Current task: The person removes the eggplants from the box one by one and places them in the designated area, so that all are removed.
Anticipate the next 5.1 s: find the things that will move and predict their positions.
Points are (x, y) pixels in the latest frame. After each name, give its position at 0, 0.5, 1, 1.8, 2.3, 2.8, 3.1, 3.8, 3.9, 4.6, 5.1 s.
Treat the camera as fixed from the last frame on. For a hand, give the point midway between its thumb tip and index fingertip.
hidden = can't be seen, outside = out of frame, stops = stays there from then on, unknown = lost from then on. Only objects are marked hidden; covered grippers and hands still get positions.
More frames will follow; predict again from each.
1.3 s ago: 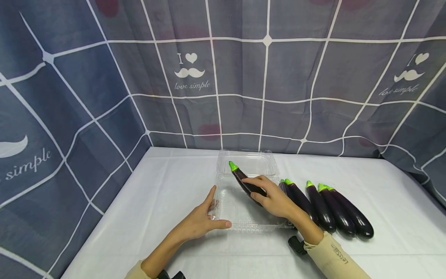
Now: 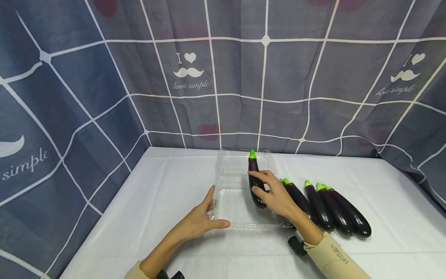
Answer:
dark purple eggplant with green stem: (256, 180) (257, 179) (260, 177) (303, 180) (342, 195) (372, 205) (376, 208) (371, 211) (370, 213) stops
right hand: (249, 181) (251, 177) (256, 175) (299, 179) (337, 193) (365, 202) (370, 203) (368, 211) (367, 212) (369, 212) (372, 214)

